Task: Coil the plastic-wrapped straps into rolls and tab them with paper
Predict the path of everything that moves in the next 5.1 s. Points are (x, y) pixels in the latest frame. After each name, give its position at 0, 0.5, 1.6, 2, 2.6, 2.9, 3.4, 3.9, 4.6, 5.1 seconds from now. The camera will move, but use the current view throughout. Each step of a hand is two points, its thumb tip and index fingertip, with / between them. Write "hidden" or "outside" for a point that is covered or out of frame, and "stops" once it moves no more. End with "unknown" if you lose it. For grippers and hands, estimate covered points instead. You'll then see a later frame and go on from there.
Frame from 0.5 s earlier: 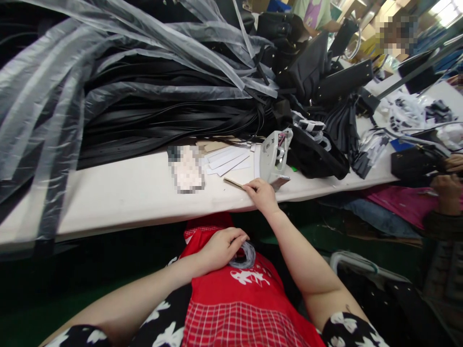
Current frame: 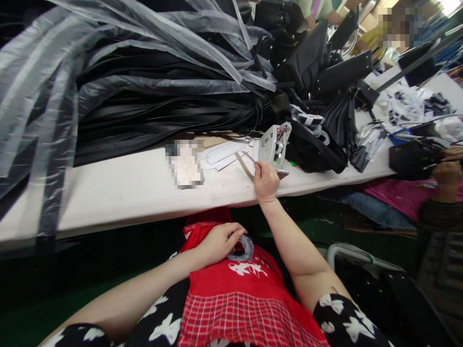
plastic-wrapped black strap: (242, 249) (242, 246) (256, 256) (253, 253) (253, 246) (251, 246) (248, 243) (259, 224) (258, 213) (257, 213)
white paper strip: (251, 160) (254, 253) (261, 239) (262, 241) (255, 239) (255, 241) (251, 242) (259, 218) (253, 211) (252, 211)
left hand: (244, 231)/(246, 238) (244, 222)/(248, 235) (261, 246)/(256, 252) (260, 252)/(259, 253) (255, 239)/(251, 243) (255, 243)/(249, 235) (257, 254)/(252, 252) (265, 216)/(261, 224) (262, 212)/(261, 210) (260, 210)/(260, 207)
right hand: (258, 165)/(254, 164) (258, 254)/(266, 259) (263, 230)/(262, 238) (253, 236)/(253, 237) (258, 237)/(255, 237) (255, 240)/(252, 237) (254, 238)/(251, 240) (259, 234)/(266, 207) (288, 162)/(282, 167) (281, 193)/(276, 196)

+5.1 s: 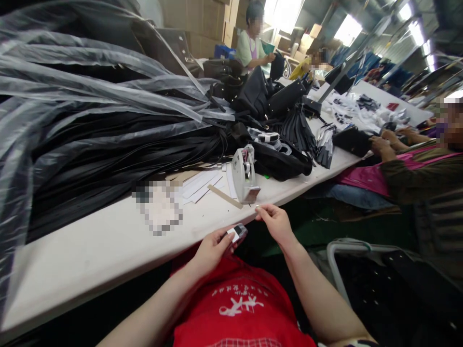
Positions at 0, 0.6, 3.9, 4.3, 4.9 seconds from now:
plastic-wrapped black strap: hidden hidden outside (292, 275) (236, 284)
left hand: (238, 232)/(242, 228) (239, 227)/(244, 227) (154, 238)/(138, 261) (221, 304)/(220, 310) (270, 265)/(268, 293)
right hand: (256, 208)/(255, 212) (241, 236)/(242, 245) (199, 219)/(184, 225) unknown

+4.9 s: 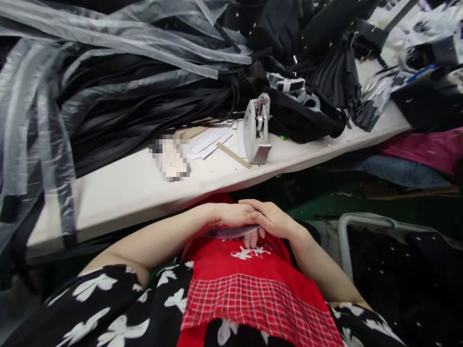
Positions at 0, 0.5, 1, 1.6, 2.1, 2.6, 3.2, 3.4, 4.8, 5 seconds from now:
plastic-wrapped black strap: (233, 231) (238, 224) (243, 219) (252, 198) (259, 201) (250, 190) (273, 210) (261, 207) (255, 192) (265, 185)
left hand: (266, 221)/(261, 243) (246, 220)/(243, 239) (239, 220)/(230, 237) (229, 171)/(237, 214) (242, 195)/(244, 220) (239, 158)/(247, 159) (259, 205)/(252, 211) (262, 193)/(260, 212) (262, 179)/(265, 199) (263, 174)/(266, 194)
right hand: (258, 210)/(253, 203) (262, 212)/(260, 218) (259, 216)/(259, 217) (268, 209)/(265, 207) (270, 212)/(267, 205) (246, 216)/(238, 214) (284, 188)/(282, 206) (269, 198)/(272, 182) (254, 186)/(250, 189) (270, 178)/(265, 178)

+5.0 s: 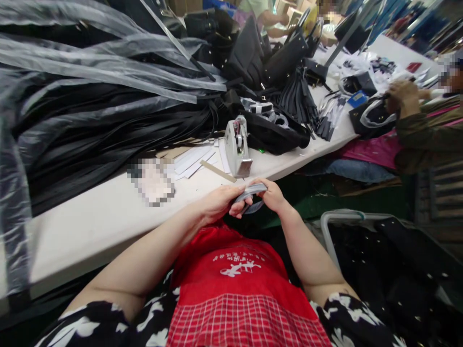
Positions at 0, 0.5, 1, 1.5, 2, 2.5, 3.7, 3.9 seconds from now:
plastic-wrapped black strap: (251, 197) (263, 170) (290, 175) (274, 172) (271, 201) (238, 200) stops
left hand: (248, 187)/(254, 205) (264, 154)/(274, 166) (289, 164)/(295, 174) (279, 157)/(287, 165) (279, 201)/(269, 205) (240, 196)/(246, 204) (230, 181)/(236, 186) (234, 179)/(243, 183)
right hand: (255, 189)/(251, 190) (266, 171)/(262, 180) (294, 175)/(288, 179) (290, 209)/(290, 205) (280, 209)/(269, 188) (252, 225)/(252, 199) (237, 212)/(237, 221) (236, 212)/(236, 220)

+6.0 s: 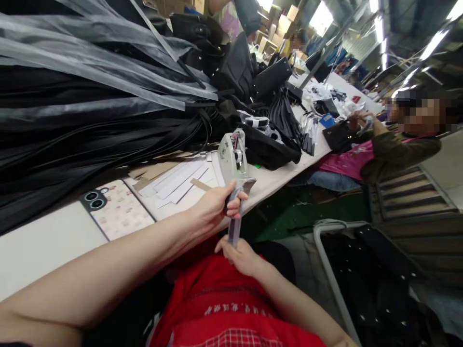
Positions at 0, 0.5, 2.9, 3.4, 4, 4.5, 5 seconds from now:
plastic-wrapped black strap: (234, 214) (264, 238) (253, 229) (229, 218) (256, 229) (244, 218) (251, 247)
left hand: (238, 182)/(246, 199) (264, 227)/(255, 252) (258, 216)/(254, 244) (235, 181)/(248, 196) (256, 208)/(257, 246) (240, 189)/(253, 220) (259, 217)/(258, 216)
right hand: (220, 242)/(213, 254) (273, 224)/(268, 225) unknown

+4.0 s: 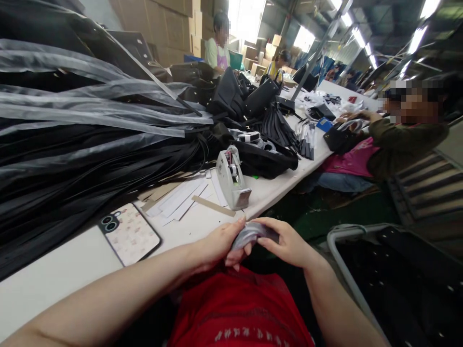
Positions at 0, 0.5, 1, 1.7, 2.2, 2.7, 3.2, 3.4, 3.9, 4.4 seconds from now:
plastic-wrapped black strap: (250, 236) (238, 227) (249, 255) (244, 245) (241, 237) (223, 290) (219, 286) (219, 290) (222, 270) (226, 240)
white paper strip: hidden hidden hidden hidden hidden (218, 191) (218, 191) (218, 197) (227, 198) (244, 247)
left hand: (247, 215)/(251, 252) (233, 199)/(246, 227) (251, 223)/(254, 224) (247, 225)/(253, 229) (240, 212)/(245, 214) (242, 253)/(240, 268) (236, 255)/(239, 268) (237, 256)/(239, 268) (233, 238)/(238, 251) (234, 213)/(237, 222)
right hand: (259, 235)/(252, 222) (247, 225)/(232, 241) (252, 256)/(254, 253) (247, 248)/(243, 241) (247, 236)/(243, 246) (235, 218)/(230, 222) (217, 205)/(217, 210) (218, 207)/(217, 209) (229, 198)/(231, 208) (244, 243)/(255, 254)

